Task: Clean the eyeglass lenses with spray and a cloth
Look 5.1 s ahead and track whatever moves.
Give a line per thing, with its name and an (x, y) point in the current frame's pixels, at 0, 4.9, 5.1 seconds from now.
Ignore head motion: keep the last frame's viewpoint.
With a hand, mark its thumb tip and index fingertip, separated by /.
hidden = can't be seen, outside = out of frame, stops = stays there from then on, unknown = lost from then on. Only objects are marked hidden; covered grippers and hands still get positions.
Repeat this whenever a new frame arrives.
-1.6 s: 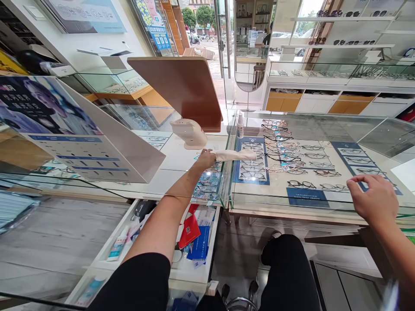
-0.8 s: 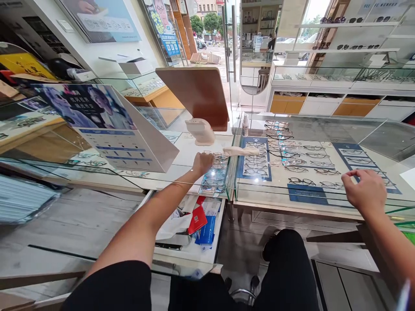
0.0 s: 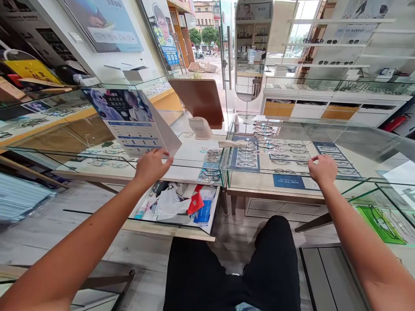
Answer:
left hand: (172, 158)/(168, 157) (191, 197)/(178, 205) (230, 172)/(219, 179)

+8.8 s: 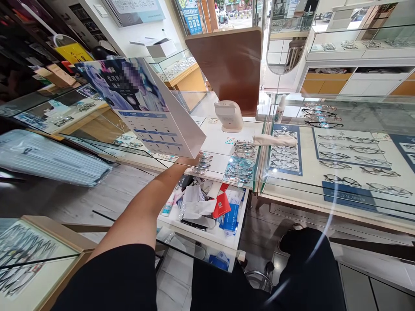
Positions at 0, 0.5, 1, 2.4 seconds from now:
brown-framed eyeglasses: (322, 123) (322, 123) (322, 123) (326, 139)

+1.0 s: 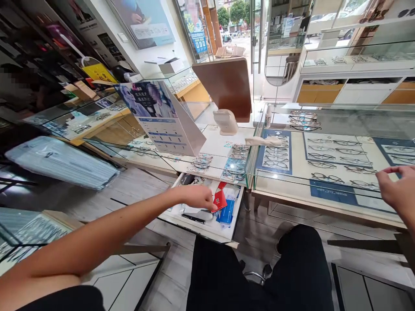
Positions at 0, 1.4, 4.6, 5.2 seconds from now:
brown-framed eyeglasses: (305, 126) (301, 138) hidden hidden
left hand: (215, 208)/(198, 206) (290, 137)/(297, 138) unknown

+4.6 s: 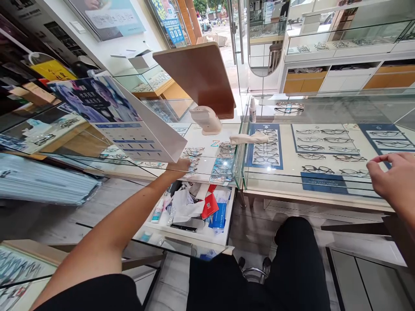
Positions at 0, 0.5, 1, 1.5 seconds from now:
right hand: (371, 160)/(371, 163) (366, 160)/(364, 163) stops

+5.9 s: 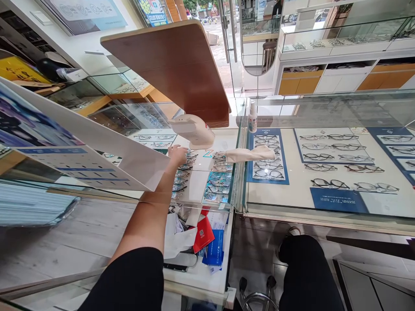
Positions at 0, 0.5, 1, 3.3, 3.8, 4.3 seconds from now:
beige cleaning cloth: (250, 155) (250, 155) (250, 155) (255, 109) (212, 200) outside
small white spray bottle: (253, 117) (253, 117) (253, 117) hidden hidden outside
left hand: (187, 158)/(188, 154) (189, 156)/(190, 154) (190, 162)/(191, 165) outside/(201, 278) outside outside

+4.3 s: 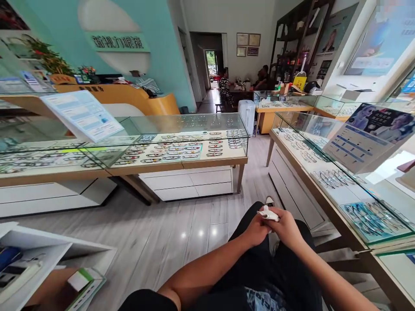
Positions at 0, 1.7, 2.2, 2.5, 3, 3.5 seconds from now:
beige cleaning cloth: (270, 214) (187, 123) (189, 128) stops
small white spray bottle: (263, 213) (183, 123) (182, 127) stops
left hand: (279, 228)/(274, 221) (189, 125)/(184, 127) (189, 126)/(187, 129) stops

